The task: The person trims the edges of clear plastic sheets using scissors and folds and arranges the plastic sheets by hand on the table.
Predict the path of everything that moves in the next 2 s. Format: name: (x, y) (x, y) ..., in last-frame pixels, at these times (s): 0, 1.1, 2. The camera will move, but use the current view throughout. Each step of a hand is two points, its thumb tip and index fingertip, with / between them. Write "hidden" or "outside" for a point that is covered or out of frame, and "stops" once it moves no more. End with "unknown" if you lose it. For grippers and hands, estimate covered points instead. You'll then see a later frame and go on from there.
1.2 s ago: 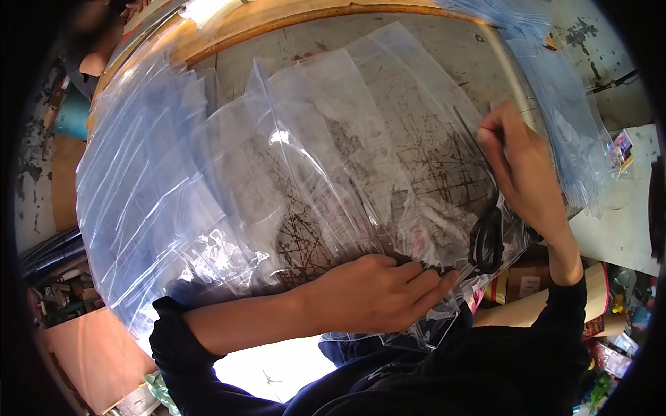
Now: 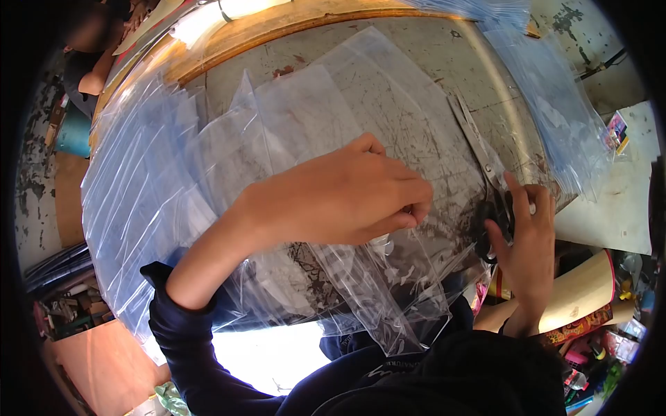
black-handled metal scissors: (490, 181) (477, 294) (464, 301)
clear plastic sheet: (421, 161) (426, 231) (424, 229)
left hand: (409, 226)/(404, 222) (412, 224)/(416, 216) (409, 217)/(414, 203)
right hand: (497, 223)/(510, 178) (469, 317)/(491, 293) (455, 346)/(467, 313)

